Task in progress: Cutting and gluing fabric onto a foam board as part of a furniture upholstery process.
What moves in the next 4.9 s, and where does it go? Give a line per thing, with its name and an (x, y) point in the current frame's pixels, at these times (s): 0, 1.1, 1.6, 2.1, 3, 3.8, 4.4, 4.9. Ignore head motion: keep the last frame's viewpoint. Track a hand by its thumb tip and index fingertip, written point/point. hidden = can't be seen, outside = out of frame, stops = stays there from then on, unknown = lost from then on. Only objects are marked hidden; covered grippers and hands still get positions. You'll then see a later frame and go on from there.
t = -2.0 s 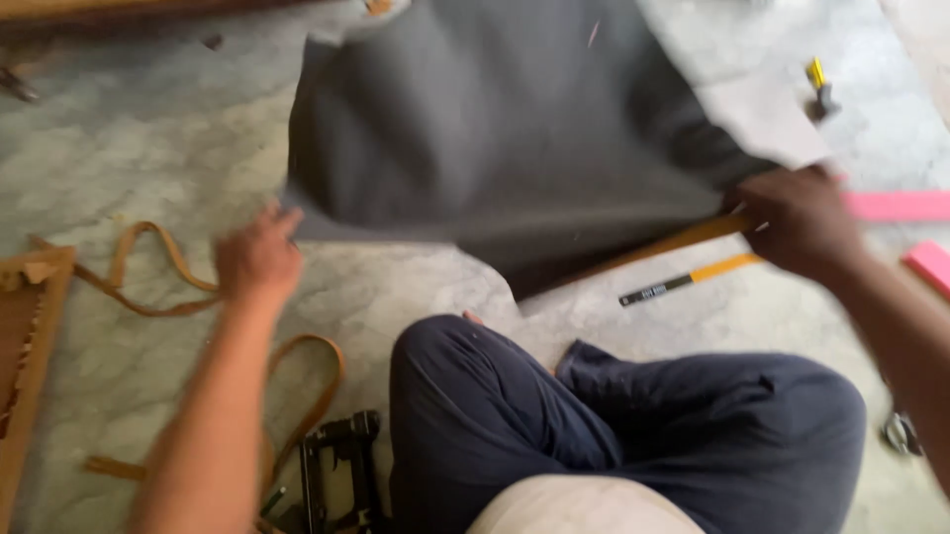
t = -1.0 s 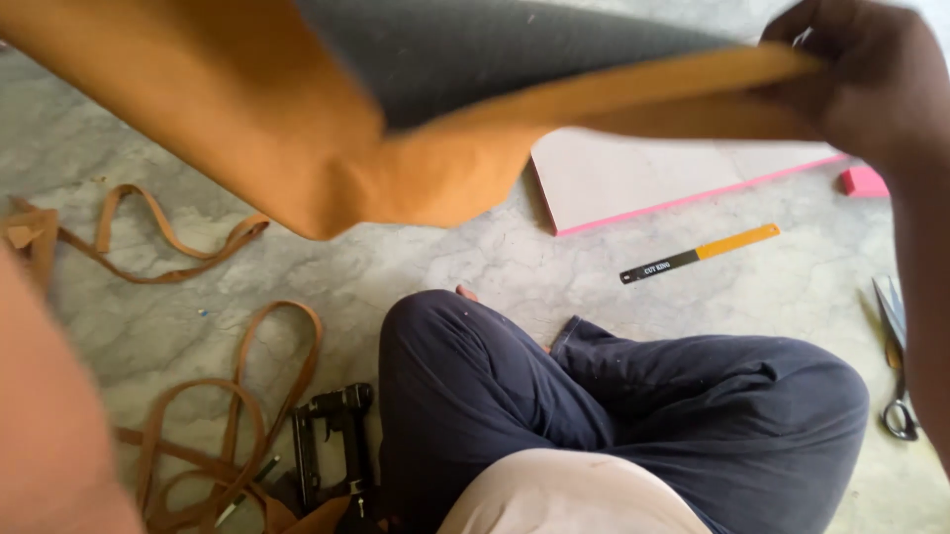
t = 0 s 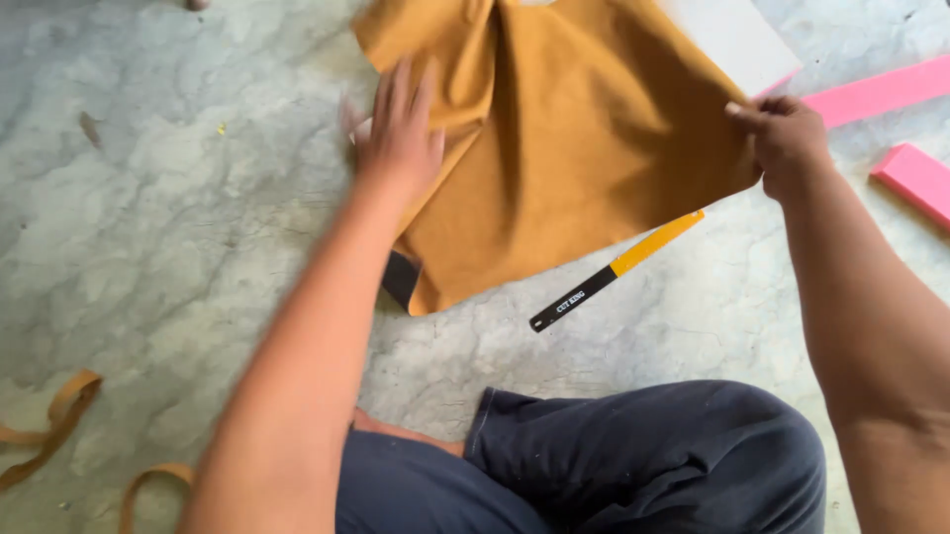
large tan fabric with grey backing: (557, 133) (520, 93) (513, 125) (448, 214) (450, 240) (431, 247) (438, 250) (466, 233)
left hand: (443, 137)/(422, 73) (338, 178)/(340, 184) (352, 221)/(344, 217) (245, 323)/(238, 323) (255, 336)/(255, 360) (256, 374)/(254, 385) (259, 374)/(261, 378) (279, 242)/(257, 239)
right hand: (731, 108)/(737, 111) (764, 31)/(765, 29) (694, 55)/(703, 59) (654, 210)/(657, 209) (694, 248)/(704, 254) (671, 246)/(680, 250) (680, 247)/(691, 251) (690, 236)/(706, 244)

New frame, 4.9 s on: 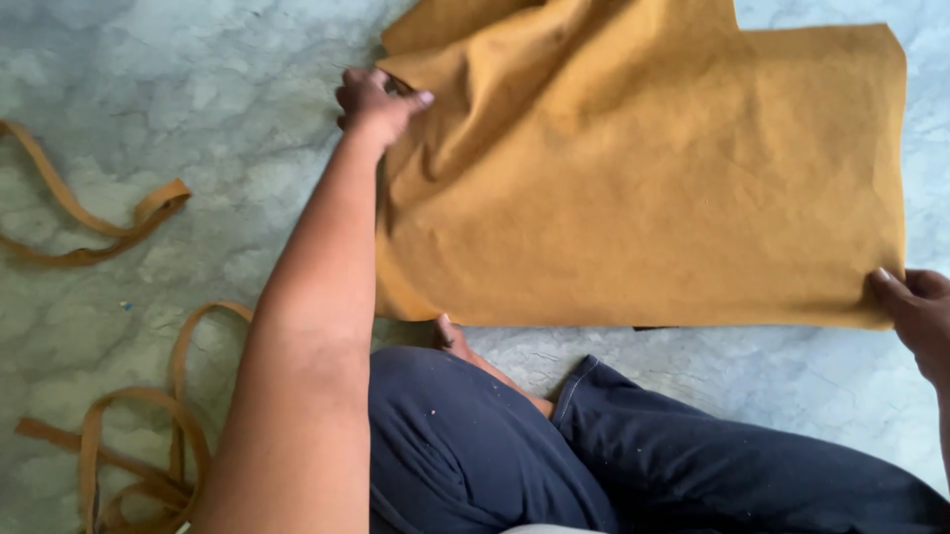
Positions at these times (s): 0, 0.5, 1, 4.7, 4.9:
large tan fabric with grey backing: (638, 171) (611, 169) (605, 157) (569, 157) (559, 173)
left hand: (422, 93)/(395, 78) (375, 75)/(356, 89) (363, 77)/(347, 85) unknown
right hand: (875, 271)/(876, 283) (863, 267)/(872, 280) (878, 265)/(866, 276) (437, 294)/(431, 271) (599, 189)/(616, 132)

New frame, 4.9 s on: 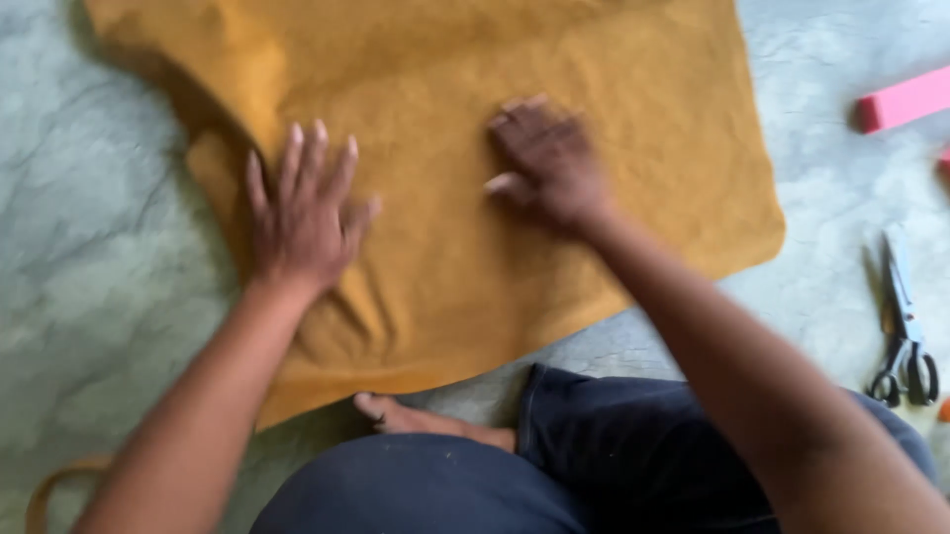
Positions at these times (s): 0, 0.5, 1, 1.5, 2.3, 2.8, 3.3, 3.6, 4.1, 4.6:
large tan fabric with grey backing: (453, 178) (478, 171) (514, 179) (484, 187) (486, 181) (497, 180) (520, 174) (510, 179) (503, 187) (501, 170)
left hand: (362, 189)/(328, 127) (247, 224)/(188, 220) (238, 244)/(225, 259) (235, 264)/(205, 241) (304, 275)/(256, 247) (302, 269)/(251, 246) (307, 264)/(256, 240) (303, 266)/(252, 242) (314, 274)/(257, 244) (316, 329)/(246, 286)
right hand: (499, 188)/(503, 122) (755, 104)/(770, 106) (772, 115)/(771, 123) (747, 126)/(751, 132) (708, 156)/(743, 127) (710, 154)/(740, 126) (711, 148)/(751, 122) (704, 150)/(742, 120) (707, 157)/(742, 128) (707, 155)/(725, 154)

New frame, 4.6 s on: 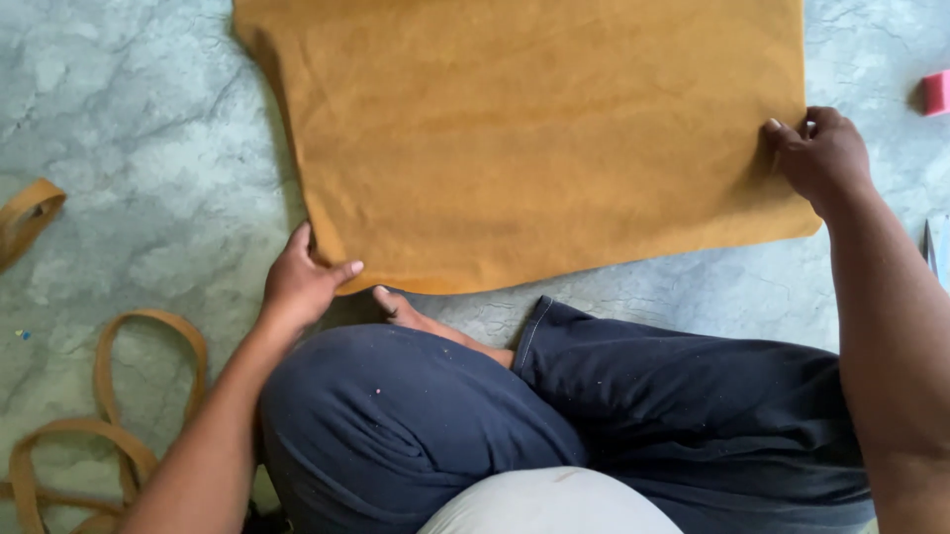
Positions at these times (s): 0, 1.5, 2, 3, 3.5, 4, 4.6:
large tan fabric with grey backing: (542, 133) (480, 103) (464, 107) (524, 97) stops
black-handled tailor scissors: (934, 255) (934, 255) (934, 255) (934, 255) hidden hidden (675, 266)
left hand: (358, 263)/(306, 220) (326, 125)/(274, 102) (316, 198)/(259, 157) (595, 200)/(592, 123) (615, 218)/(607, 132) (597, 220)/(601, 127) (586, 222)/(588, 113)
right hand: (766, 130)/(790, 132) (400, 284)/(402, 315) (640, 235)/(651, 222) (903, 364)/(931, 342) (919, 307)/outside unknown

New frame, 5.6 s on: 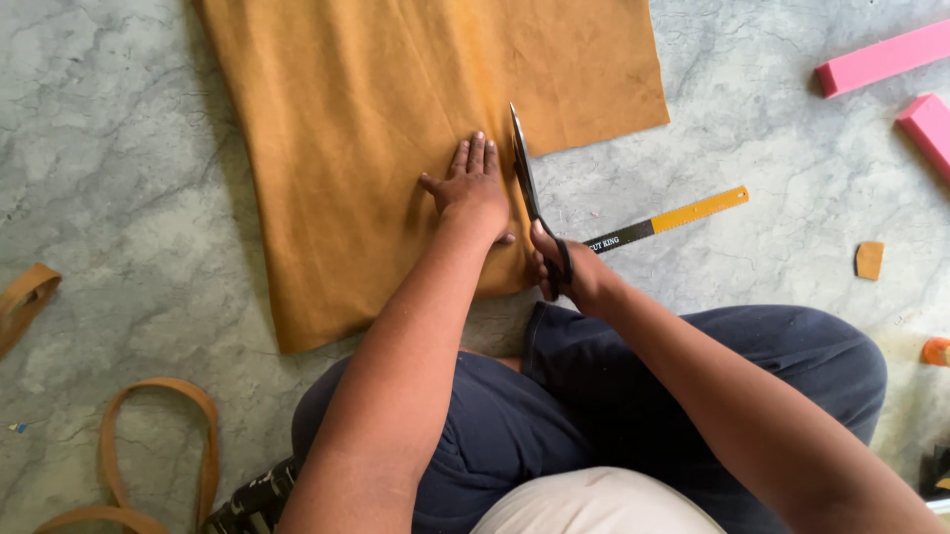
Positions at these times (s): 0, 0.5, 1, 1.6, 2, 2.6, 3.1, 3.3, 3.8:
large tan fabric with grey backing: (401, 148) (393, 158) (384, 163) (390, 151) (379, 151) (371, 138) (370, 134) (363, 128) (355, 124)
black-handled tailor scissors: (533, 208) (490, 177) (458, 157) (438, 91) (411, 69) (378, 25) (383, 5) outside outside
left hand: (508, 243)/(489, 142) (505, 246)/(485, 144) (499, 237)/(485, 148) (510, 222)/(492, 170) (495, 219)/(485, 164) (510, 219)/(502, 153) (515, 218)/(511, 152) (524, 230)/(521, 157) (543, 224)/(539, 158)
right hand: (537, 228)/(541, 267) (525, 207)/(532, 245) (515, 189)/(530, 225) (517, 129)/(527, 178) (493, 114)/(516, 147) (489, 65)/(512, 97) (484, 29)/(513, 58) outside/(503, 26) outside

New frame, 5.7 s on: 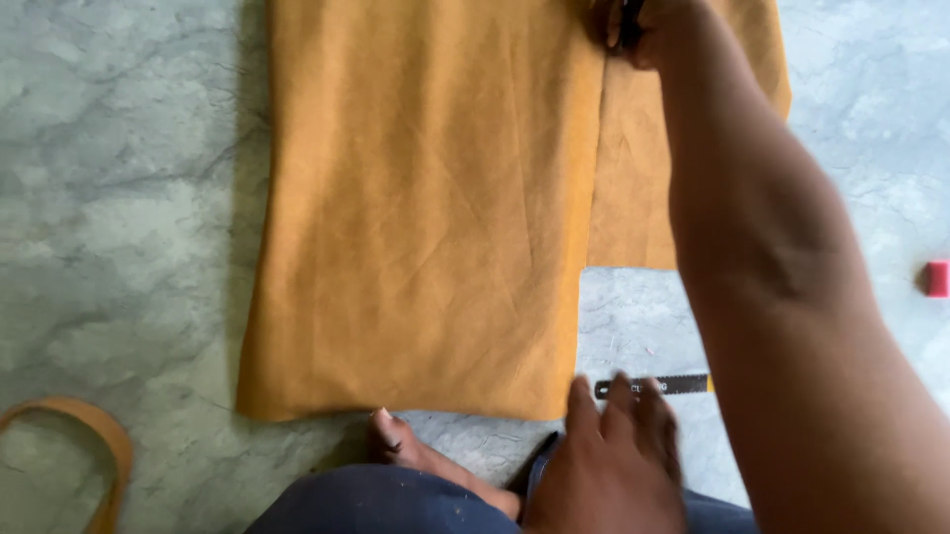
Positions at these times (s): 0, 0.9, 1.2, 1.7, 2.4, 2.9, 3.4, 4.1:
large tan fabric with grey backing: (430, 200) (496, 232) (472, 220) (513, 247) (560, 290) (611, 287) (638, 369) outside
left hand: (665, 469)/(660, 405) (504, 315)/(438, 269) (365, 278)/(297, 272) (427, 269)/(396, 253) (524, 328)/(496, 296) (511, 292)/(462, 268) (632, 348)/(669, 254) unknown

